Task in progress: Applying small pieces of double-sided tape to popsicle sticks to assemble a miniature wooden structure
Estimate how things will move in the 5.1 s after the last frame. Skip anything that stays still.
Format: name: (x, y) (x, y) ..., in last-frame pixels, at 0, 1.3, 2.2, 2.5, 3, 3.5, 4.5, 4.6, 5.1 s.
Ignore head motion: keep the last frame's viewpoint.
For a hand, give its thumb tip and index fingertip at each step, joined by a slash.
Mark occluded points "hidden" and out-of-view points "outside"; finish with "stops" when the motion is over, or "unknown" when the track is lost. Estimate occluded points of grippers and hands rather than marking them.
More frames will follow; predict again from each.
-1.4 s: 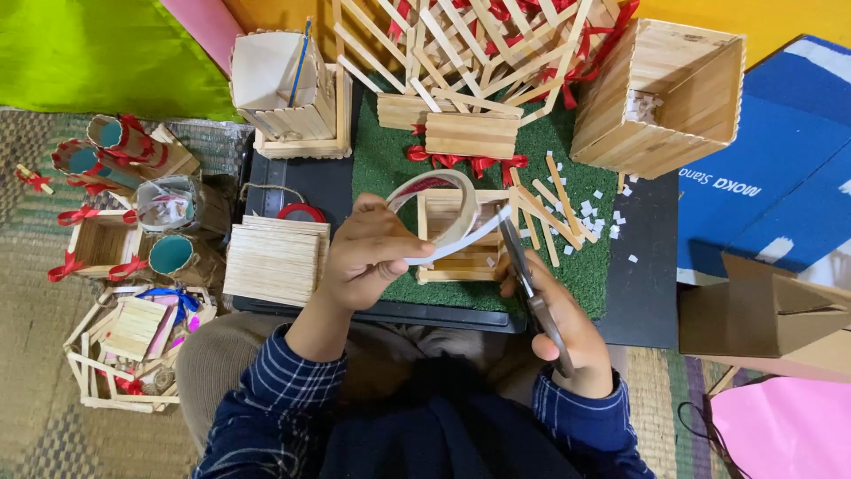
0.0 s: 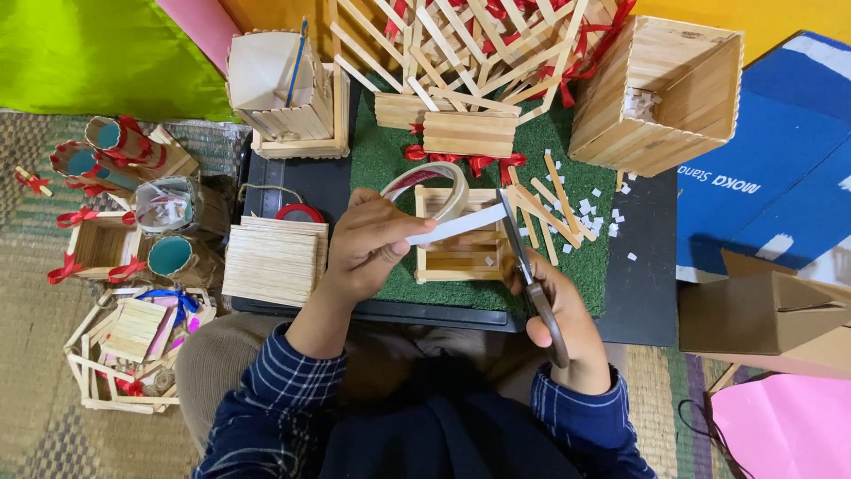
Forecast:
roll of white double-sided tape: (425, 200) (394, 189) (443, 187) (444, 187) (430, 190) (427, 203) (427, 194) (424, 184) (445, 173)
metal scissors: (529, 282) (507, 269) (511, 269) (512, 270) (543, 252) (503, 276) (525, 250) (538, 246) (527, 263)
left hand: (410, 246)/(435, 221) (387, 183)/(386, 146) (435, 233)/(457, 202) (436, 234)/(457, 204) (426, 203)/(443, 173) (399, 196)/(437, 184) (422, 223)/(415, 188) (412, 207)/(404, 175) (430, 205)/(414, 150)
right hand: (545, 348)/(512, 293) (477, 324)/(515, 273) (496, 334)/(504, 272) (499, 339)/(509, 279) (522, 296)/(538, 263) (478, 321)/(521, 278) (502, 284)/(552, 260) (501, 280)/(556, 259) (497, 324)/(524, 263)

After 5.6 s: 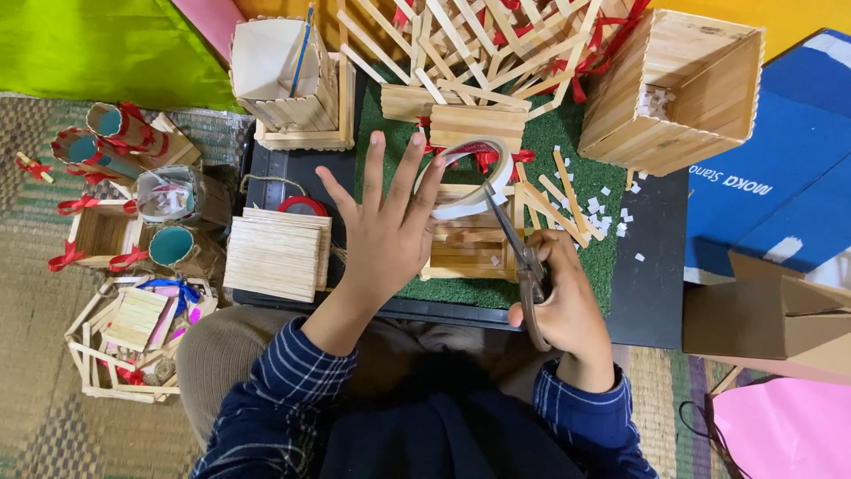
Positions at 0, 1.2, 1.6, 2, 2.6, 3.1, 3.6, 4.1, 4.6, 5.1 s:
roll of white double-sided tape: (465, 178) (439, 181) (433, 192) (425, 186) (445, 159) (461, 176) (457, 171) (432, 166) (432, 172) (425, 173)
metal scissors: (525, 265) (500, 265) (490, 278) (523, 255) (530, 253) (524, 253) (520, 253) (543, 239) (505, 256) (491, 270)
left hand: (444, 205)/(448, 156) (442, 209)/(418, 124) (435, 228)/(463, 175) (436, 222)/(422, 183) (430, 187)/(417, 163) (444, 211)/(444, 179) (444, 204)/(443, 178) (440, 206)/(426, 139) (417, 189)/(409, 122) (420, 189)/(397, 122)
right hand: (496, 327)/(527, 268) (487, 307)/(519, 268) (487, 318)/(513, 279) (510, 289)/(544, 260) (492, 311)/(536, 260) (490, 312)/(531, 252) (489, 309)/(534, 261) (504, 283)/(548, 248) (487, 293)/(523, 262) (487, 311)/(513, 271)

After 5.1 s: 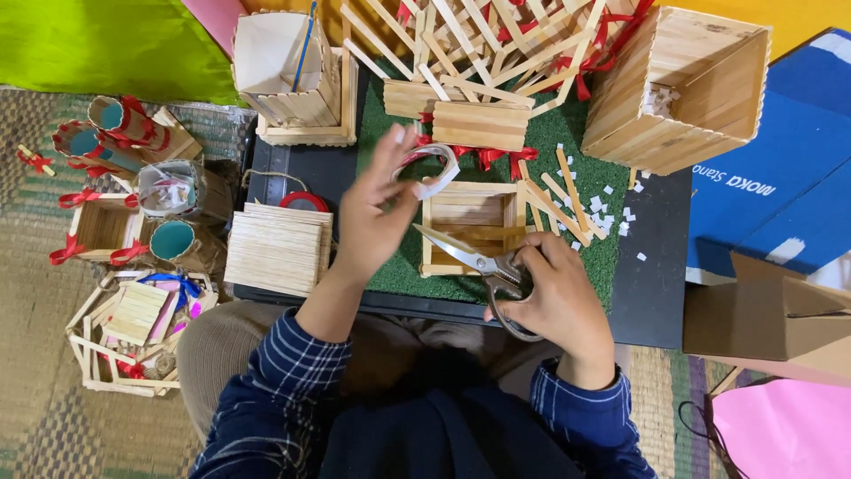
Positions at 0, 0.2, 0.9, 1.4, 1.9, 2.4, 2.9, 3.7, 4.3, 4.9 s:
roll of white double-sided tape: (427, 170) (425, 175) (445, 160) (452, 169) (447, 160) (425, 158) (424, 172) (417, 179) (444, 170) (453, 178)
metal scissors: (492, 269) (506, 257) (523, 243) (512, 250) (514, 255) (550, 239) (500, 262) (511, 258) (530, 246) (525, 251)
left hand: (421, 187)/(398, 119) (430, 204)/(428, 174) (429, 187)/(417, 170) (436, 197)/(433, 179) (439, 195)/(436, 174) (443, 196)/(414, 130) (429, 196)/(395, 115) (419, 228)/(406, 191) (423, 189)/(416, 182) (435, 199)/(432, 192)
right hand: (488, 309)/(514, 269) (497, 292)/(527, 262) (485, 302)/(533, 246) (475, 308)/(527, 254) (483, 311)/(525, 268) (516, 278)/(552, 249) (492, 300)/(520, 265) (499, 294)/(532, 263) (493, 304)/(535, 246) (495, 318)/(532, 257)

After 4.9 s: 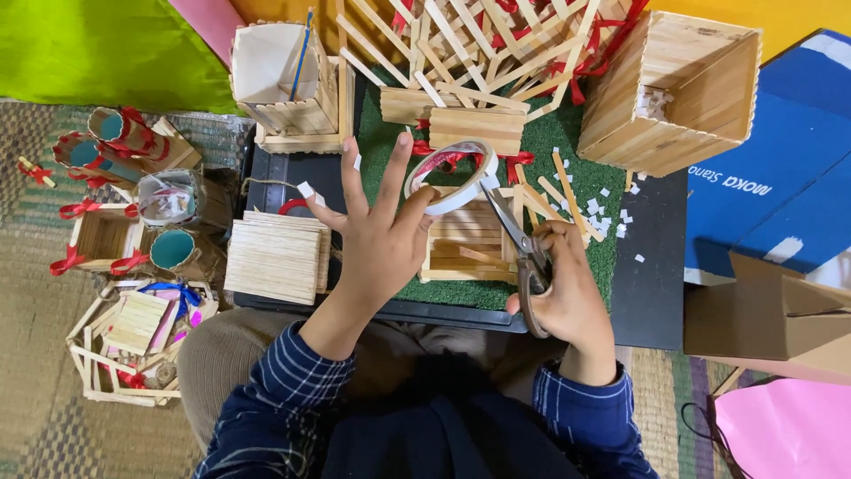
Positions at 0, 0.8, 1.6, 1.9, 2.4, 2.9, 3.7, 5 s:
roll of white double-sided tape: (452, 177) (431, 185) (432, 183) (430, 185) (433, 172) (457, 163) (441, 159) (462, 170)
metal scissors: (524, 250) (543, 244) (496, 266) (501, 260) (536, 235) (539, 243) (521, 257) (534, 244)
left hand: (434, 198)/(431, 192) (424, 208)/(418, 160) (444, 217)/(461, 211) (417, 189)/(427, 144) (406, 201)/(406, 164) (416, 189)/(429, 149) (406, 177)/(421, 145) (427, 189)/(442, 163)
right hand: (494, 316)/(531, 256) (508, 290)/(550, 254) (486, 302)/(517, 270) (496, 292)/(520, 263) (501, 273)/(554, 247) (500, 302)/(530, 240) (483, 325)/(524, 256) (509, 308)/(530, 252)

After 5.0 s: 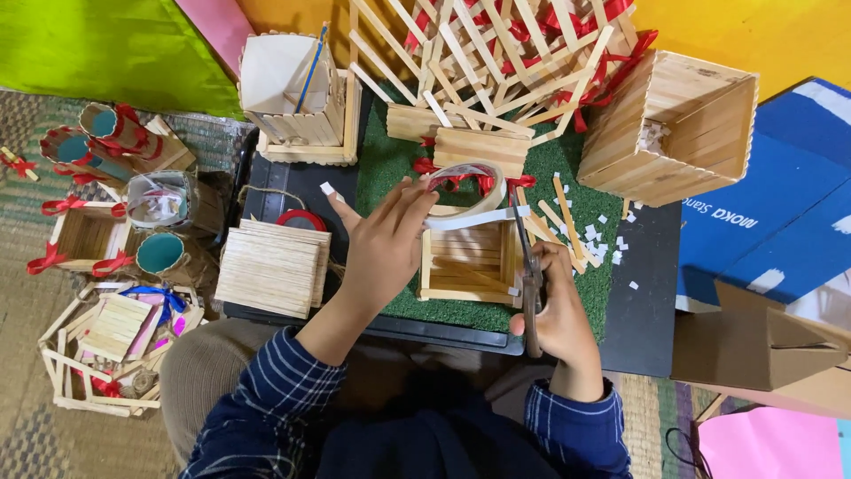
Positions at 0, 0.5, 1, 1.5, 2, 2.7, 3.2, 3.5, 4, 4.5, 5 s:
roll of white double-sided tape: (463, 194) (426, 182) (433, 189) (421, 194) (421, 194) (420, 173) (460, 196) (456, 195) (464, 199) (432, 200) (438, 199)
metal scissors: (529, 269) (556, 255) (503, 279) (498, 276) (485, 288) (541, 265) (534, 270) (534, 270) (534, 274) (524, 263) (491, 278)
left hand: (426, 212)/(443, 187) (397, 208)/(408, 184) (389, 208)/(420, 154) (429, 221)/(445, 174) (441, 252)/(435, 186) (399, 197)/(405, 178) (420, 211)/(441, 192) (417, 212)/(435, 188) (424, 213)/(444, 197) (448, 244)/(402, 142) (435, 228)/(399, 143)
right hand: (503, 334)/(524, 276) (523, 306)/(549, 270) (473, 325)/(518, 285) (486, 315)/(520, 287) (482, 328)/(507, 290) (499, 318)/(542, 266) (500, 335)/(530, 269) (506, 340)/(525, 269) (506, 340)/(533, 283) (486, 313)/(533, 271) (481, 315)/(511, 283)

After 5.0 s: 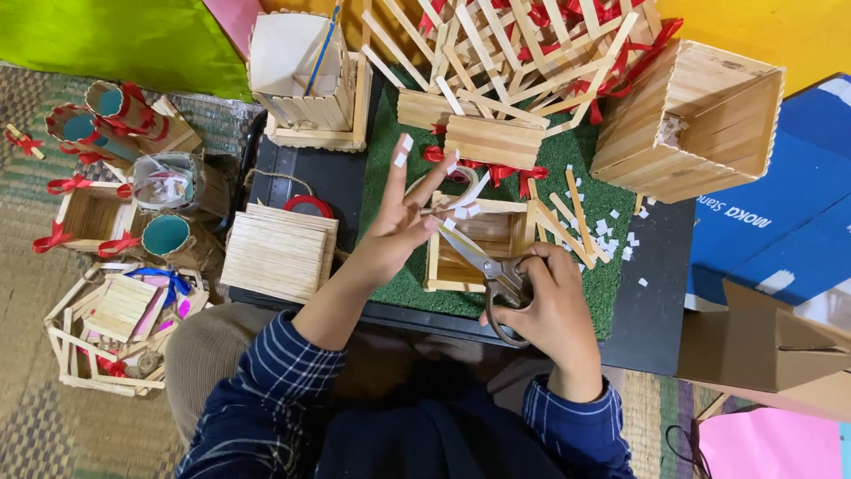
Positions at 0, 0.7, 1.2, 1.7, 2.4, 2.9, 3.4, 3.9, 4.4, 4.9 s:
metal scissors: (496, 273) (485, 282) (546, 246) (530, 263) (531, 268) (532, 268) (538, 271) (573, 251) (490, 282) (480, 293)
left hand: (442, 220)/(407, 132) (413, 207)/(366, 115) (432, 202)/(432, 190) (416, 212)/(417, 179) (438, 224)/(443, 194) (438, 211)/(443, 187) (439, 213)/(443, 189) (443, 201)/(447, 158) (427, 221)/(396, 131) (432, 241)/(455, 174)
right hand: (485, 309)/(517, 277) (485, 330)/(511, 287) (502, 286)/(563, 264) (502, 320)/(525, 263) (503, 328)/(528, 275) (513, 328)/(525, 271) (541, 345)/(527, 284) (541, 308)/(562, 260) (489, 324)/(511, 285) (482, 345)/(502, 296)

